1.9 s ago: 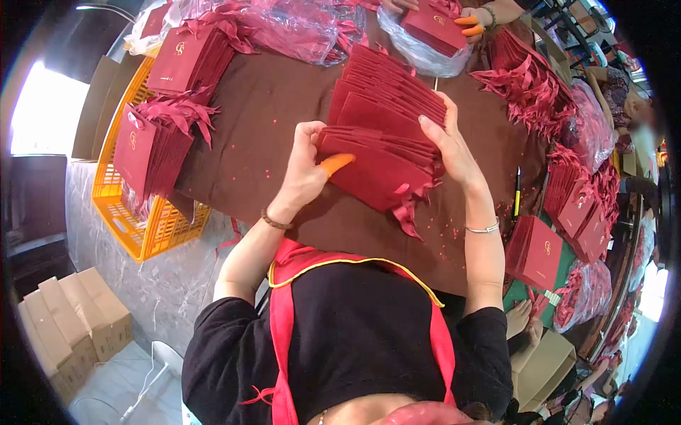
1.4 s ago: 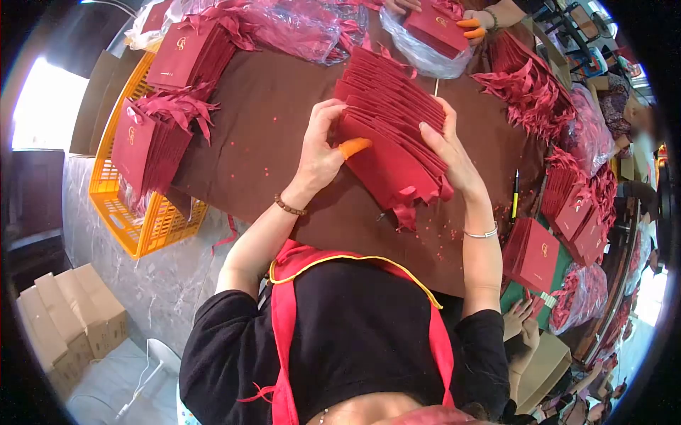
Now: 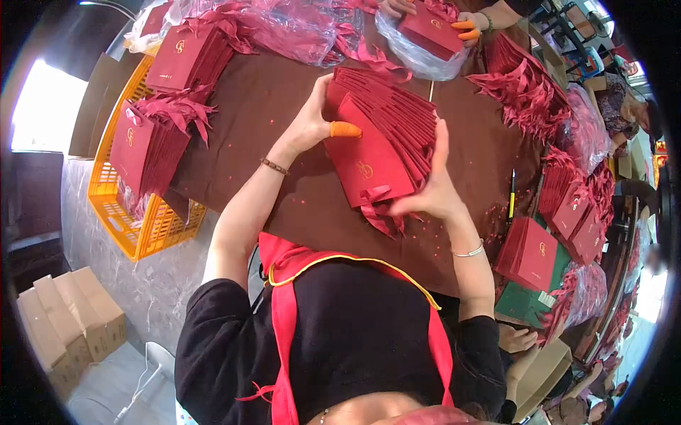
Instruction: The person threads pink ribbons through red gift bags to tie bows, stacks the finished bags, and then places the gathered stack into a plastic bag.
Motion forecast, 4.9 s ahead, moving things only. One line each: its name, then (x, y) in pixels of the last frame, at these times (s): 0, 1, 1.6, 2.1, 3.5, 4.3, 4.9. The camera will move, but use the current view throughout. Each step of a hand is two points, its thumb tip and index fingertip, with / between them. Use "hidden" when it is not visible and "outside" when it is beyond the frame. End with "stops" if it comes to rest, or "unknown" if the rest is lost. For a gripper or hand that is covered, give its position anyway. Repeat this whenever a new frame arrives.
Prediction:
stack of red gift bags with pink ribbons: (379, 140) (375, 125) (388, 122) (392, 124) (394, 148) (380, 147) (370, 152)
left hand: (358, 133)/(345, 77) (349, 144)/(337, 72) (381, 120)/(389, 59) (375, 114)/(387, 86) (373, 145)/(369, 99) (359, 156)/(362, 108) (362, 162)/(357, 119)
right hand: (395, 215)/(444, 116) (387, 146)/(408, 108) (392, 132)/(416, 96) (464, 77)/(450, 42) (412, 221)/(398, 190) (396, 175)/(384, 136) (390, 160)/(380, 125)

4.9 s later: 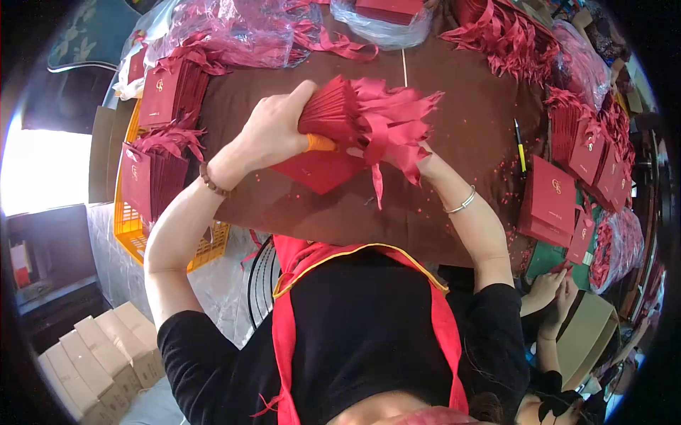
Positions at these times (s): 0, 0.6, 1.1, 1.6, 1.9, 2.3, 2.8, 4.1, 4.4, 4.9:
stack of red gift bags with pink ribbons: (338, 132) (341, 129) (328, 105) (315, 51) (315, 77) (318, 72) (315, 74) (296, 76) (300, 49) (345, 11)
left hand: (329, 143)/(312, 104) (333, 144)/(316, 105) (314, 114)/(303, 79) (302, 58)/(301, 30) (307, 67)/(314, 46) (310, 68)/(316, 47) (298, 94)/(299, 35) (279, 85)/(234, 23) (268, 67)/(268, 51) (311, 2)/outside
right hand: (364, 135)/(348, 104) (365, 139)/(355, 98) (353, 107)/(346, 69) (401, 54)/(412, 36) (302, 71)/(298, 22) (317, 78)/(321, 31) (337, 82)/(335, 53) (315, 74)/(314, 50) (310, 48)/(306, 28) (360, 6)/(355, 3)

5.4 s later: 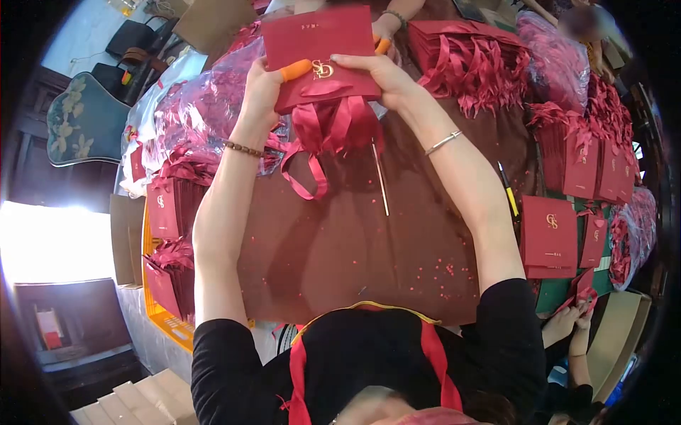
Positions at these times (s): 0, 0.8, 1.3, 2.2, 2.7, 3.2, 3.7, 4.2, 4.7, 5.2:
stack of red gift bags with pink ribbons: (321, 64) (305, 44) (345, 54) (344, 60) (345, 63) (344, 66) (341, 58) (343, 63) stops
left hand: (303, 62)/(289, 50) (285, 47)/(292, 44) (326, 49)/(328, 41) (331, 51)/(332, 48) (331, 56)/(326, 52) (323, 62)/(312, 50) (321, 64)/(318, 54) (325, 56)/(321, 54) (440, 36)/(426, 47) (442, 46)/(443, 45)
right hand: (337, 57)/(329, 56) (304, 75)/(308, 61) (329, 70)/(335, 65) (363, 80)/(359, 76) (388, 66)/(369, 64) (370, 67)/(375, 60) (338, 74)/(344, 64) (451, 44)/(456, 45) (450, 59)/(456, 56) (467, 45)/(481, 44)

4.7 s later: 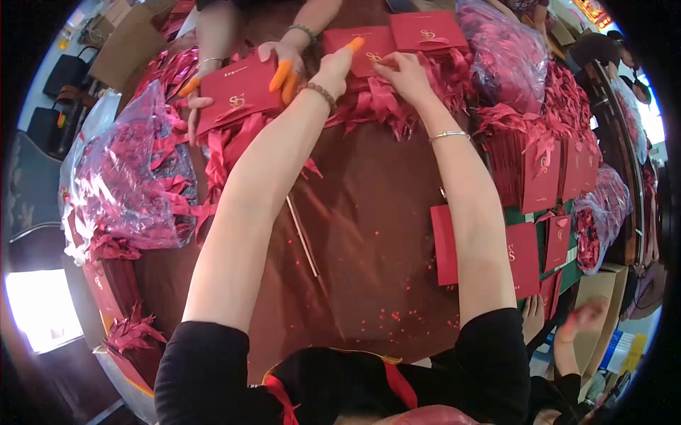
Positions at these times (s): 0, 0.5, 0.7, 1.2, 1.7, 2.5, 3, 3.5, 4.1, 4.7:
stack of red gift bags with pink ribbons: (364, 62) (376, 62) (370, 75) (293, 244) (214, 314) (246, 304) (241, 311) (234, 319) (237, 337) (248, 326)
left hand: (361, 41)/(346, 56) (364, 52)/(367, 51) (358, 63)/(352, 58) (272, 259)/(242, 211) (210, 332)/(145, 289) (239, 325)/(201, 290) (245, 341)/(196, 282) (210, 365)/(176, 288) (162, 347)/(189, 303) (195, 367)/(182, 317)
right hand: (375, 68)/(382, 62) (395, 49)/(414, 44) (416, 39)/(422, 45) (398, 245)/(345, 193) (253, 330)/(209, 279) (270, 370)/(265, 256) (275, 350)/(264, 252) (267, 330)/(260, 255) (266, 342)/(256, 296) (268, 333)/(256, 296)

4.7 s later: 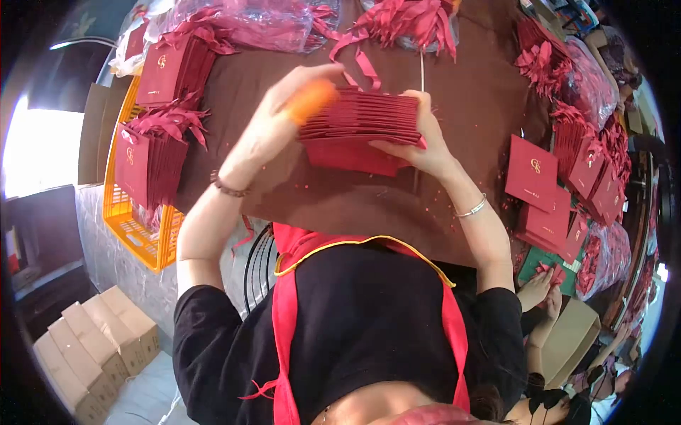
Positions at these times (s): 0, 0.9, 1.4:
stack of red gift bags with pink ribbons: (360, 127) (384, 141) (379, 141)
left hand: (325, 102)/(335, 60) (358, 142)/(361, 114) (356, 143)/(364, 113)
right hand: (376, 144)/(400, 95) (481, 133)/(477, 128) (387, 166)/(401, 79)

